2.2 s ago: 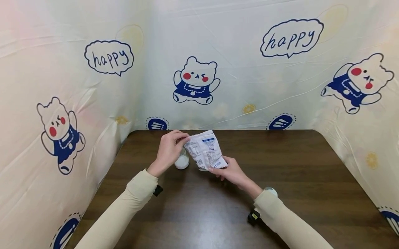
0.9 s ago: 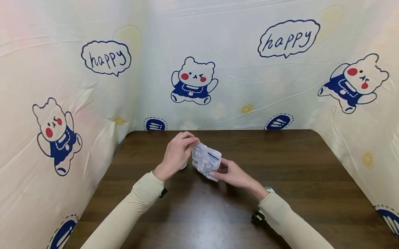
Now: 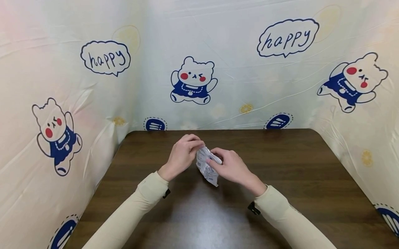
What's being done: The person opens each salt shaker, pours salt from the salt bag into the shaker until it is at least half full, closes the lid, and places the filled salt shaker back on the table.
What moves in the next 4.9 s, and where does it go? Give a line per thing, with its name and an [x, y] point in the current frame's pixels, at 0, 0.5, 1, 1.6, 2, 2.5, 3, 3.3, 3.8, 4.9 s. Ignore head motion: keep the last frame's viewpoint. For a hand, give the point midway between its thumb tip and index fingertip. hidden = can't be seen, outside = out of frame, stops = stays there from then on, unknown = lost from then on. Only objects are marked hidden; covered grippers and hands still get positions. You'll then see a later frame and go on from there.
white printed salt bag: [208, 165] [209, 166] [209, 166] [212, 165] [213, 164] [215, 164] [218, 164] [220, 165] [223, 164] [231, 161]
left hand: [198, 146] [201, 148] [198, 150] [198, 170] [200, 175] [202, 176] [204, 176] [206, 176] [208, 176] [215, 172]
right hand: [201, 158] [206, 159] [208, 160] [210, 159] [212, 159] [214, 159] [219, 159] [221, 159] [224, 160] [234, 157]

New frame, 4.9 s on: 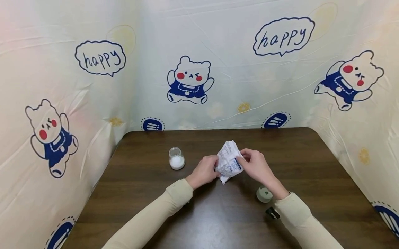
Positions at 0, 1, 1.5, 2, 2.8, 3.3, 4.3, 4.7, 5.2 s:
white printed salt bag: [228, 161] [239, 157] [246, 155] [252, 154] [259, 151] stops
left hand: [212, 172] [221, 168] [228, 165] [234, 163] [240, 160] [241, 159] [199, 166] [163, 157] [171, 160]
right hand: [231, 157] [244, 154] [252, 152] [259, 152] [265, 150] [267, 150] [274, 150] [254, 177] [254, 190]

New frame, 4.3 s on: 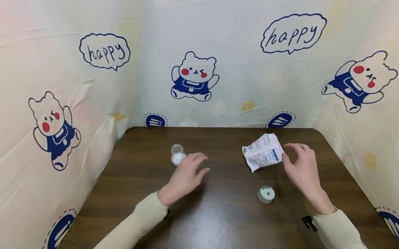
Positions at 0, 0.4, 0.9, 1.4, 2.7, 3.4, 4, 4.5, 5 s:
pale green salt shaker lid: [266, 194] [266, 194] [266, 193] [266, 193] [262, 189] [254, 179] [235, 169] [217, 159] [197, 152]
left hand: [202, 164] [166, 154] [173, 157] [173, 154] [175, 158] [175, 157] [176, 157] stops
right hand: [279, 151] [257, 178] [256, 191] [257, 193] [254, 188] [245, 178] [227, 168] [209, 158] [188, 152]

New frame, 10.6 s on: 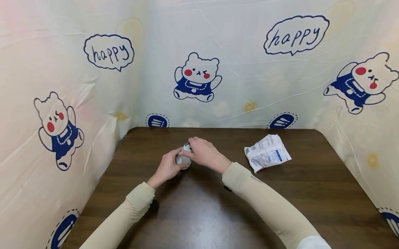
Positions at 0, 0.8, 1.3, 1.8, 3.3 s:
right hand: [178, 150] [181, 152] [180, 151] [179, 151] [221, 171]

